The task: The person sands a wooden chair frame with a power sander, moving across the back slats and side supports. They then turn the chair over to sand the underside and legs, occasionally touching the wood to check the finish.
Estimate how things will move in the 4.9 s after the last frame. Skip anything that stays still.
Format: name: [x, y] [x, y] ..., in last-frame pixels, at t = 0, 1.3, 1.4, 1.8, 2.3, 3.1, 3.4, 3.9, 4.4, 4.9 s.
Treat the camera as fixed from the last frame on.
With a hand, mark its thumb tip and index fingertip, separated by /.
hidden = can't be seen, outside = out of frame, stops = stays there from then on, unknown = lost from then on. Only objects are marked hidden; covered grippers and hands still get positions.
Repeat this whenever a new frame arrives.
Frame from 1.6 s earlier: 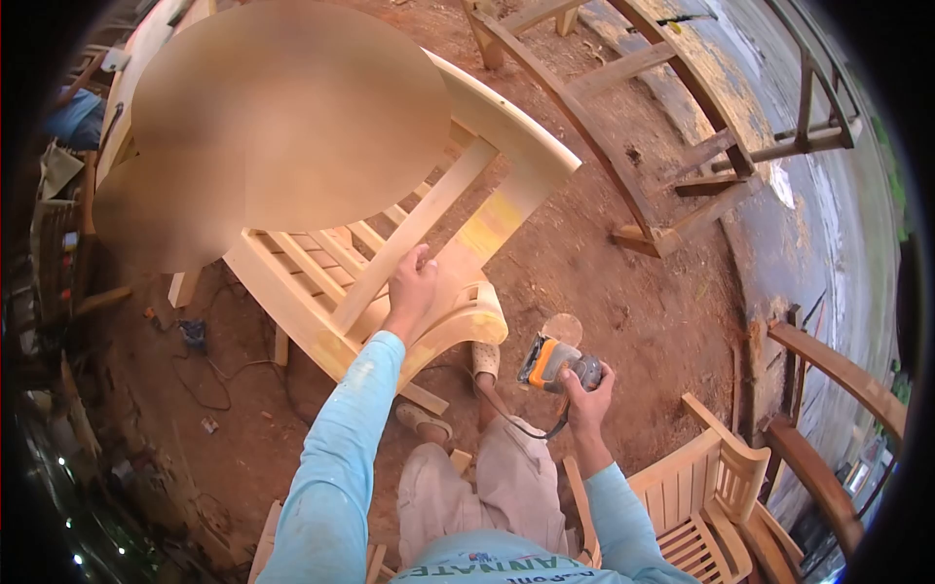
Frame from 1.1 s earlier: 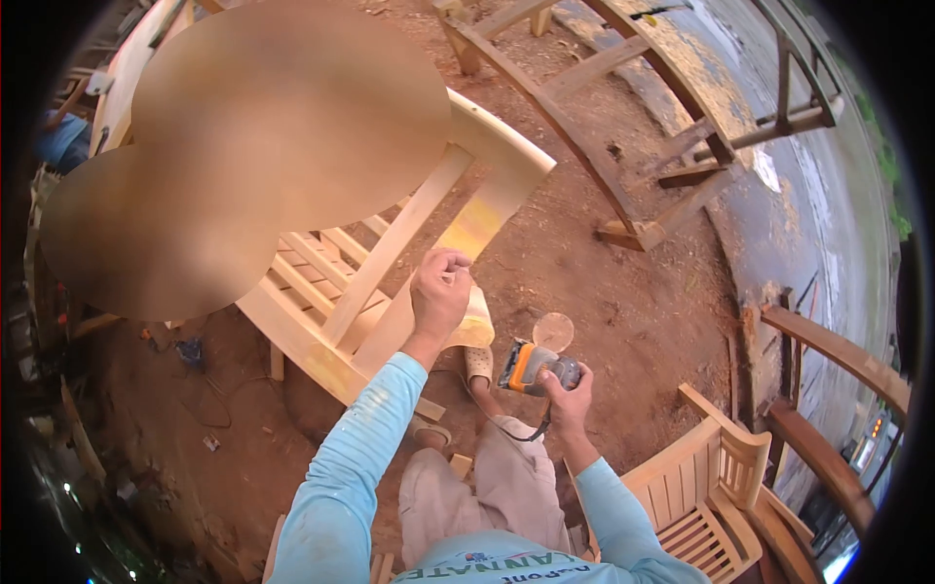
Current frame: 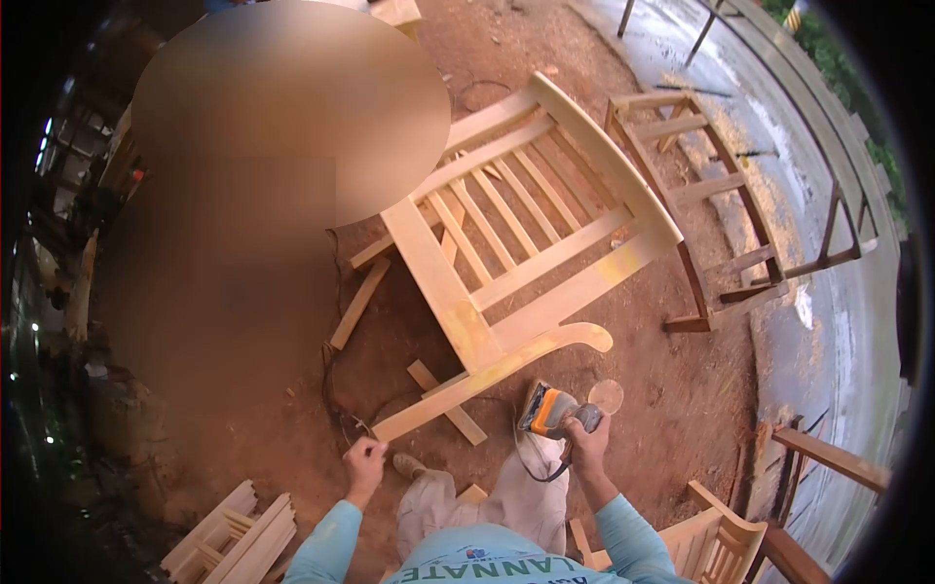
orange and grey power sander: [555, 413] [295, 404] [325, 404] [415, 460] [363, 550] [305, 431] [395, 293] [467, 235] [473, 241] [477, 246]
left hand: [383, 445]/[378, 451] [267, 516]/[275, 519] [252, 500]/[258, 506] [211, 381]/[215, 385] [253, 271]/[254, 274] [279, 195]/[283, 199] [311, 166]/[315, 171] [362, 146]/[359, 154] [375, 150]/[371, 164] [376, 151]/[372, 164]
right hand: [569, 420]/[589, 409] [291, 411]/[323, 392] [325, 415]/[356, 399] [413, 474]/[450, 469] [362, 555]/[376, 576] [293, 441]/[313, 468] [388, 294]/[418, 320] [462, 230]/[491, 250] [471, 238]/[499, 252] [473, 244]/[502, 256]

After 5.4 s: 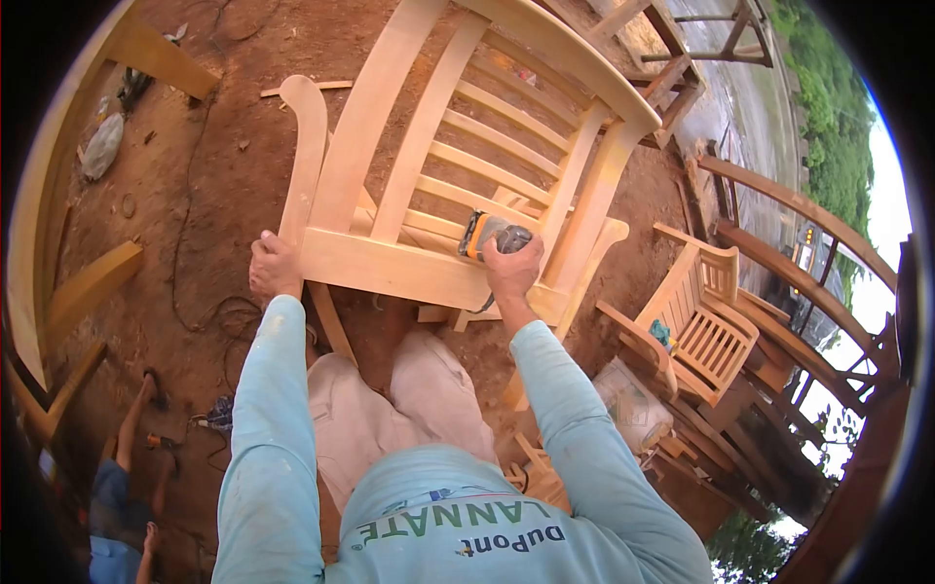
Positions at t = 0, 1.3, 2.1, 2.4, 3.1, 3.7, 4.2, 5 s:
orange and grey power sander: [494, 238] [465, 226] [460, 227] [431, 220] [442, 224] [435, 218] stops
right hand: [491, 241]/[530, 234] [463, 225]/[508, 223] [456, 230]/[509, 221] [426, 223]/[479, 210] [438, 224]/[492, 217] [432, 218]/[487, 213] stops

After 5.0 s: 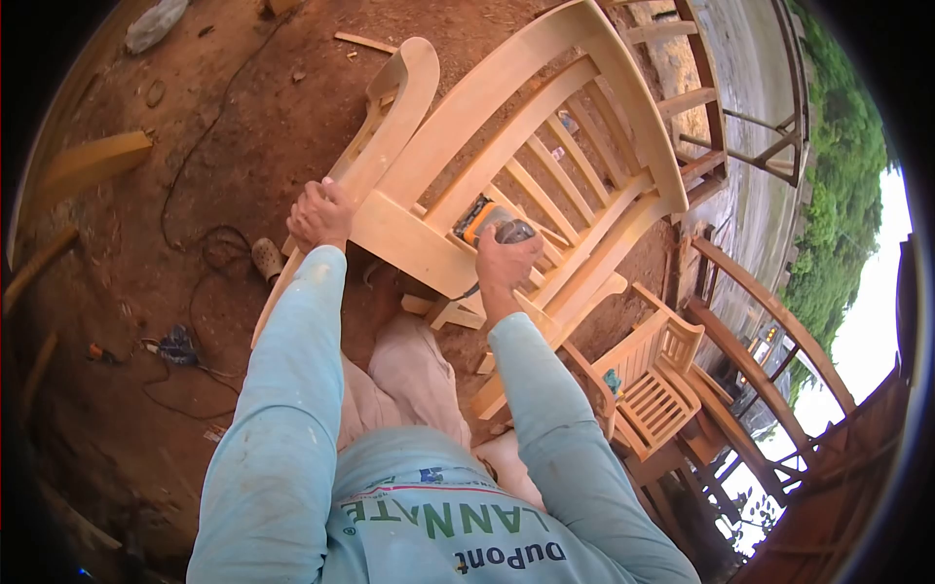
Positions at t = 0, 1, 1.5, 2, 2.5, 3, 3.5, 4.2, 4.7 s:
orange and grey power sander: [492, 226] [539, 264] [508, 233] [520, 242] [547, 267] [549, 270] [540, 265] [511, 240] [549, 271]
right hand: [491, 225]/[540, 234] [541, 264]/[578, 275] [507, 233]/[552, 242] [520, 243]/[563, 249] [548, 268]/[582, 276] [551, 272]/[581, 275] [542, 267]/[576, 274] [500, 239]/[544, 241] [548, 272]/[580, 274]

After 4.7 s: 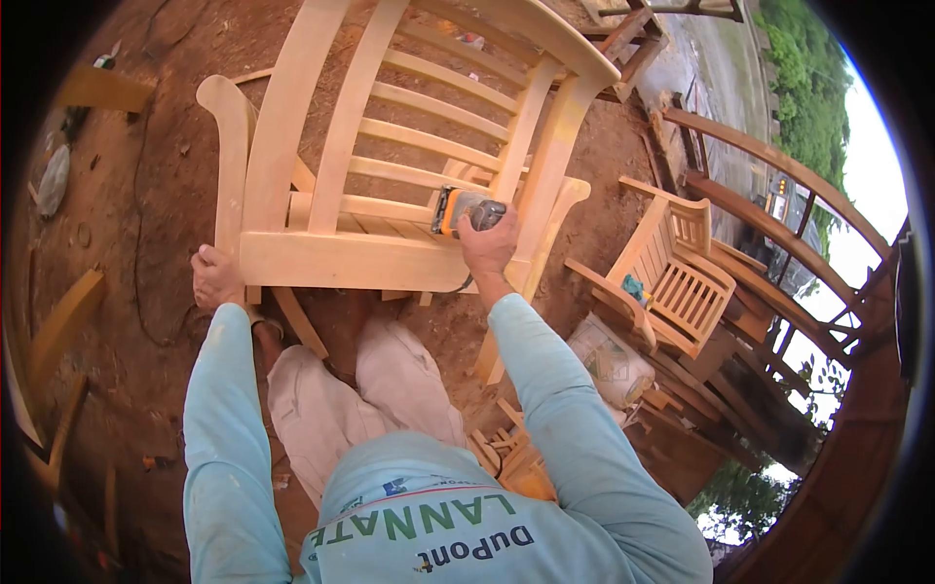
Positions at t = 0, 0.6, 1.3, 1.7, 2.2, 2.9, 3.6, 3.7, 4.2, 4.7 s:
orange and grey power sander: [466, 215] [471, 219] [472, 217] [444, 217] [443, 216] [479, 193] [429, 175] [414, 173] [371, 165] [374, 167]
right hand: [464, 217]/[506, 202] [471, 224]/[510, 213] [473, 221]/[512, 208] [442, 220]/[486, 204] [436, 222]/[482, 205] [478, 197]/[519, 184] [426, 179]/[477, 160] [410, 175]/[461, 154] [367, 168]/[421, 141] [372, 169]/[427, 145]

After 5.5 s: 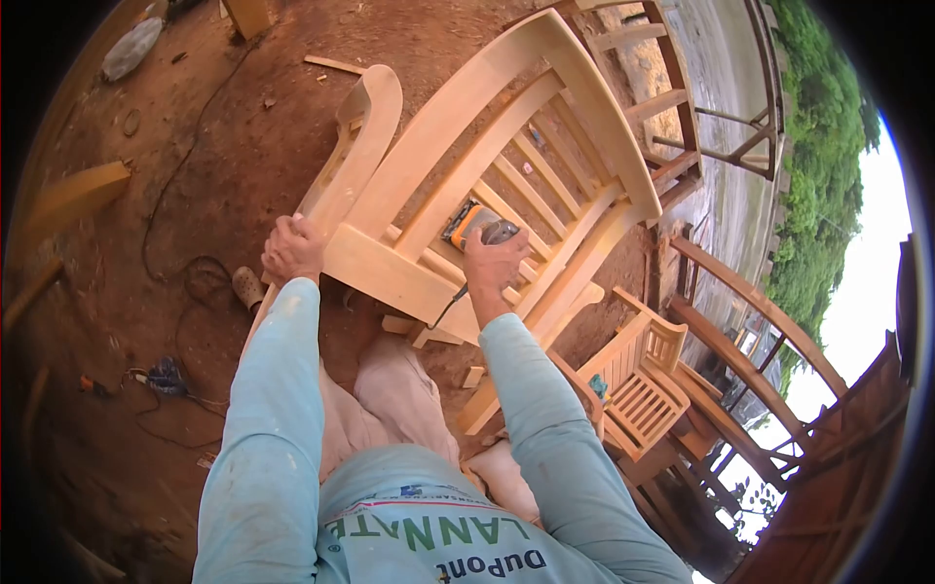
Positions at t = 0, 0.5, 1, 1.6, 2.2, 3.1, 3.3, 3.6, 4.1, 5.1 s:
orange and grey power sander: [479, 229] [475, 229] [471, 231] [474, 229] [477, 229] [501, 241] [486, 227] [516, 250] [491, 227] [522, 249]
right hand: [478, 230]/[527, 229] [474, 231]/[525, 229] [467, 233]/[515, 231] [471, 232]/[522, 227] [476, 231]/[526, 228] [507, 238]/[539, 240] [492, 226]/[525, 223] [524, 247]/[552, 248] [495, 226]/[527, 222] [529, 243]/[556, 247]

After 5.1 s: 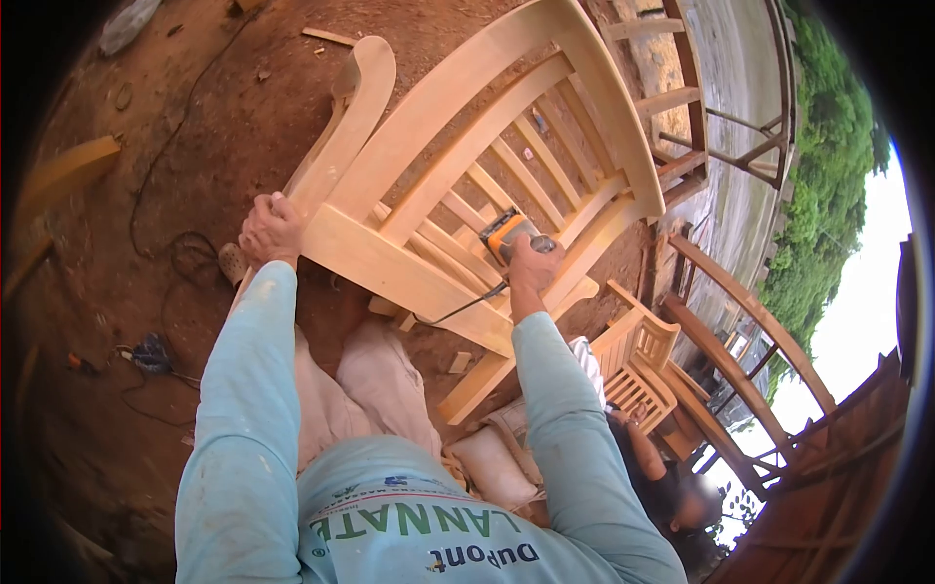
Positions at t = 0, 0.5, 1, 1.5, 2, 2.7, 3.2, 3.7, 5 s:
orange and grey power sander: [516, 239] [488, 210] [493, 211] [521, 237] [531, 245] stops
right hand: [524, 234]/[552, 239] [496, 207]/[529, 206] [501, 208]/[533, 209] [531, 235]/[558, 234] [540, 245]/[565, 245] [544, 253]/[568, 251] [544, 254]/[568, 252] [545, 253]/[568, 252] [540, 247]/[564, 248]

